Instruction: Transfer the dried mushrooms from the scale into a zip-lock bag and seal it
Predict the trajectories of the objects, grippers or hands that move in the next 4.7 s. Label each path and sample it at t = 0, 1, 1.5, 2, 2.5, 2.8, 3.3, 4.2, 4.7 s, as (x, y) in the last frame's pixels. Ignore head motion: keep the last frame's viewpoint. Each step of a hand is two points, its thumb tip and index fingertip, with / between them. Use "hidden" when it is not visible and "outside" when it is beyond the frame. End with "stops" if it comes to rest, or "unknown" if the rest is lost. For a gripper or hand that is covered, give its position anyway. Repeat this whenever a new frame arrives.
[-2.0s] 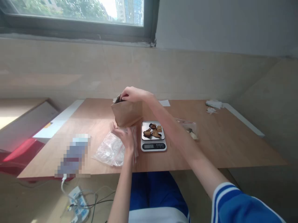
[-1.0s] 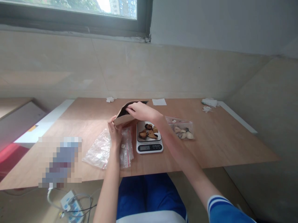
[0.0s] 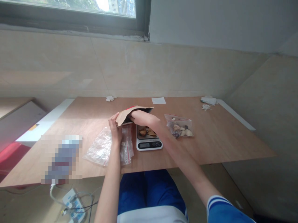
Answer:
brown paper pouch: (126, 116) (126, 111) (118, 103) stops
clear zip-lock bag: (108, 146) (108, 146) (108, 146) (108, 146) (108, 146) (108, 146) (112, 147) (138, 132) (145, 131)
dried mushroom slice: hidden (149, 113) (141, 122) (141, 124) (142, 124) (142, 124) (142, 124) hidden hidden
left hand: (121, 121)/(119, 114) (121, 120)/(113, 114) (116, 119)/(107, 112) (116, 119)/(107, 113) (104, 126)/(104, 125) (107, 131)/(109, 129) (119, 143)/(119, 142) (143, 136)/(144, 127) (130, 126)/(131, 121)

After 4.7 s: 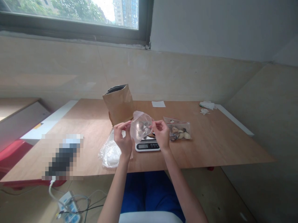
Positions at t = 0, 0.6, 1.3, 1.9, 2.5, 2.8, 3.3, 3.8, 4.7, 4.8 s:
clear zip-lock bag: (141, 126) (131, 124) (131, 128) (133, 130) (133, 131) (133, 130) stops
handful of tan dried mushrooms: (151, 130) (151, 130) (150, 131) (145, 123) (132, 140) (132, 138) hidden hidden hidden hidden
handful of dark dried mushrooms: (143, 133) (143, 133) (143, 133) (143, 133) (143, 133) (143, 133) (143, 133) (142, 133) (148, 126) (149, 125)
left hand: (129, 125)/(130, 121) (119, 124)/(122, 122) (121, 127)/(123, 124) (124, 129)/(125, 124) (124, 127)/(125, 126) (123, 128)/(124, 125) stops
right hand: (152, 122)/(151, 125) (150, 133)/(153, 124) (150, 132)/(150, 127) (146, 117)/(149, 114) (149, 110)/(146, 108) (154, 117)/(151, 114) (138, 131)/(138, 125) (138, 133)/(139, 128) (145, 124)/(143, 124) (147, 123)/(145, 123)

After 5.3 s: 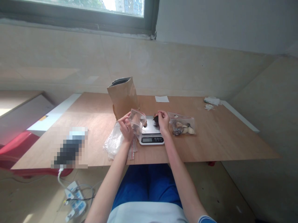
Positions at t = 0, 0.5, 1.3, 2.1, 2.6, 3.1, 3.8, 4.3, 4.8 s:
clear zip-lock bag: (136, 123) (139, 125) (133, 123) (137, 125) (141, 131) (151, 146) (156, 151) (157, 153) (154, 150)
dried mushroom slice: (145, 124) (145, 124) (144, 123) (138, 119) hidden hidden hidden hidden hidden
handful of tan dried mushrooms: hidden hidden hidden hidden hidden (157, 149) (162, 152) (163, 155) (160, 153)
handful of dark dried mushrooms: (156, 120) (146, 115) (134, 120) (136, 124) (142, 139) (148, 151) (154, 154) (152, 157) (151, 155)
left hand: (126, 120)/(128, 117) (129, 123)/(130, 120) (119, 119)/(121, 117) (126, 121)/(128, 118) (130, 134)/(131, 129) (136, 141)/(138, 138) (141, 140)/(143, 140) (138, 140)/(140, 141) (139, 142)/(141, 140)
right hand: (159, 113)/(159, 112) (148, 104)/(147, 104) (145, 117)/(143, 113) (144, 115)/(144, 108) (146, 136)/(149, 126) (166, 140)/(158, 141) (174, 140)/(167, 139) (179, 142)/(168, 141) (173, 141)/(167, 140)

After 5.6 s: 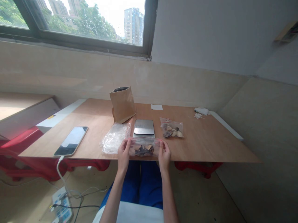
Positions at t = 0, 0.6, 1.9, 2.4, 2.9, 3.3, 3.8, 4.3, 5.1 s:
left hand: (131, 139)/(134, 140) (130, 140)/(133, 140) (136, 142)/(136, 142) (137, 143)/(137, 142) (139, 144)/(139, 143) (141, 145)/(141, 145) (142, 146)/(142, 146) (144, 148)/(144, 150) (144, 148)/(145, 149)
right hand: (161, 141)/(156, 141) (161, 142)/(157, 143) (155, 143)/(153, 143) (155, 143)/(153, 143) (153, 144)/(152, 145) (153, 145)/(151, 144) (150, 145)/(150, 146) (148, 146)/(147, 143) (147, 147)/(148, 146)

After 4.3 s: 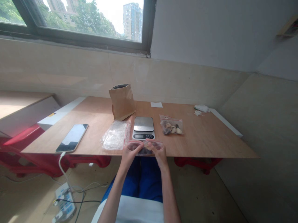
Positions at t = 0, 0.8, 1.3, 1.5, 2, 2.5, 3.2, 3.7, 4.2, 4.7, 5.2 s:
brown paper pouch: (122, 102) (122, 102) (122, 102) (122, 102) (122, 102) (122, 102) (122, 102) (122, 102) (122, 102) (129, 107) (132, 117)
clear zip-lock bag: (144, 148) (145, 148) (145, 148) (145, 149) (143, 148) (143, 148) (148, 145) (173, 133) (172, 131) (173, 128) (173, 128)
handful of tan dried mushrooms: hidden hidden hidden hidden hidden hidden (154, 146) (176, 136) hidden hidden hidden
handful of dark dried mushrooms: hidden hidden hidden hidden hidden hidden (145, 149) (170, 136) hidden hidden hidden
right hand: (148, 143)/(147, 140) (147, 143)/(147, 143) (145, 144)/(146, 142) (146, 143)/(146, 141) (144, 142)/(144, 142) (145, 140)/(144, 141) (168, 133)/(156, 140) (185, 127)/(188, 126) (172, 130)/(173, 126) (152, 110)/(150, 100) (139, 114)/(137, 115)

